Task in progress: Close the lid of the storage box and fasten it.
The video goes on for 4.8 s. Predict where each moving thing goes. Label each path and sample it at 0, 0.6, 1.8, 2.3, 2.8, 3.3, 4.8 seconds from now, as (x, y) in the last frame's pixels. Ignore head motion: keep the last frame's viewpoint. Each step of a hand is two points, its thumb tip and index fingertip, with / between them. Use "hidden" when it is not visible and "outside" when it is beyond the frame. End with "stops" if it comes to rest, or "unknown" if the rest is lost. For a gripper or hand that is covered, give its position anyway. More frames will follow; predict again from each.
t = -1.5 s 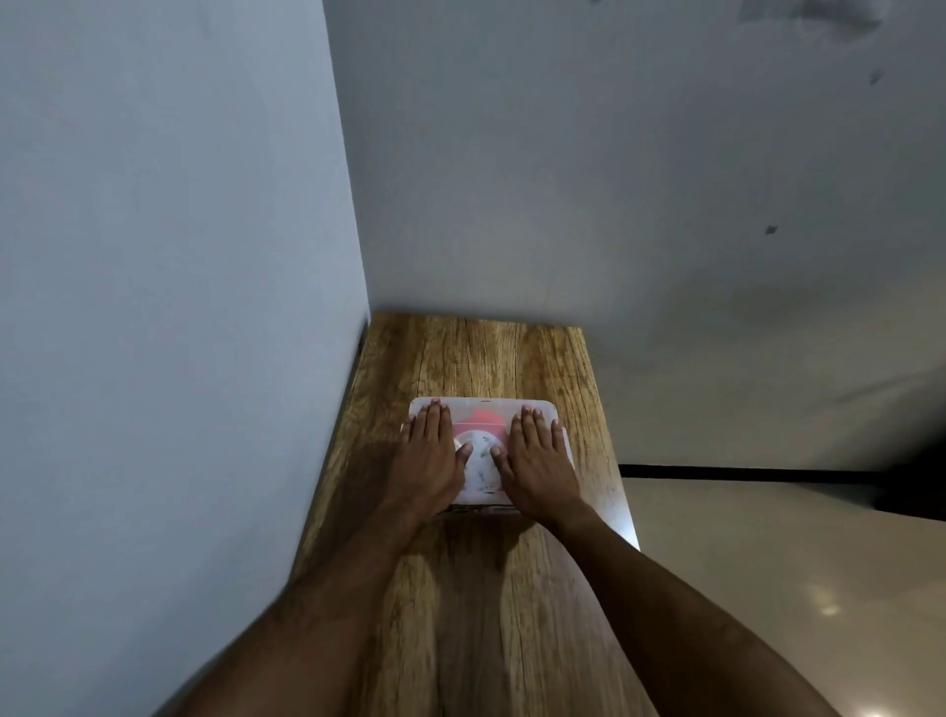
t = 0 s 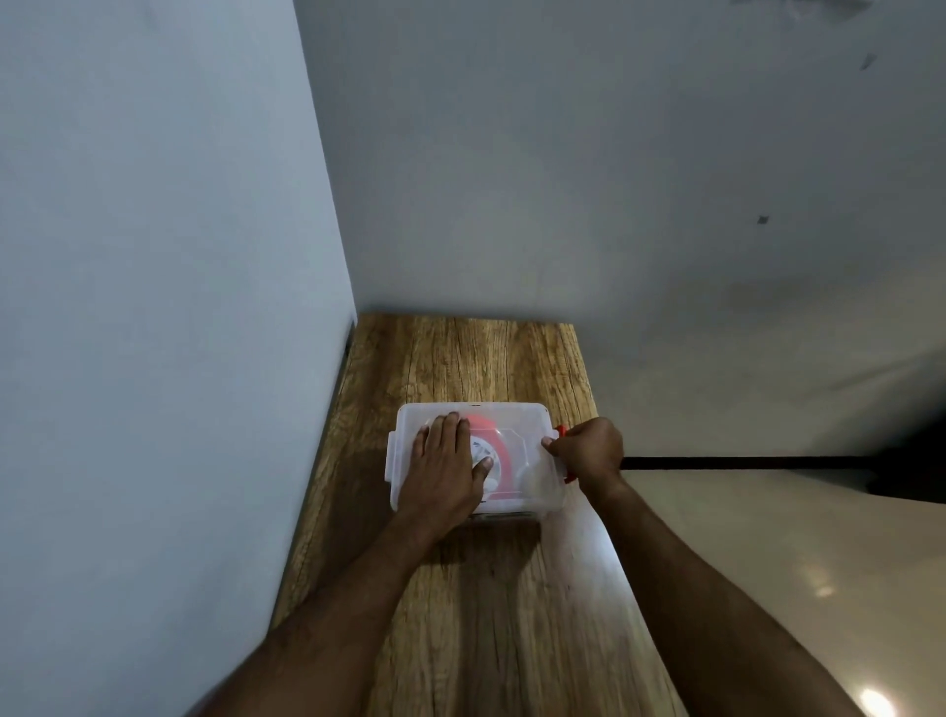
clear plastic storage box with lid and red latches: (476, 461) (477, 461) (475, 460) (471, 462) (475, 462) (479, 450) (477, 335)
left hand: (485, 464)/(460, 427) (475, 458)/(454, 414) (409, 437)/(397, 437) (408, 431)/(406, 439) (417, 442)/(410, 448) (425, 432)/(416, 434) (433, 319)/(428, 323)
right hand: (542, 442)/(558, 448) (469, 462)/(493, 418) (468, 458)/(489, 421) (509, 432)/(532, 405) (538, 450)/(538, 434) (539, 442)/(537, 425) (525, 329)/(524, 321)

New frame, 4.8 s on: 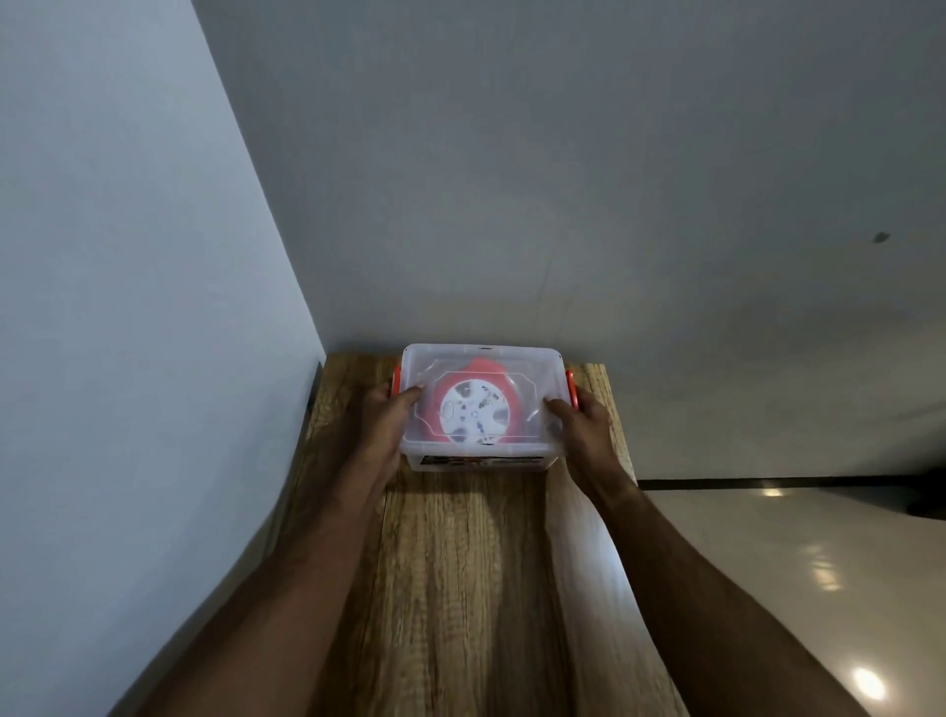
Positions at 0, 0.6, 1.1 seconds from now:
left hand: (422, 386)/(415, 386) (478, 429)/(454, 388) (475, 423)/(449, 378)
right hand: (551, 400)/(547, 385) (492, 426)/(512, 401) (493, 422)/(515, 394)

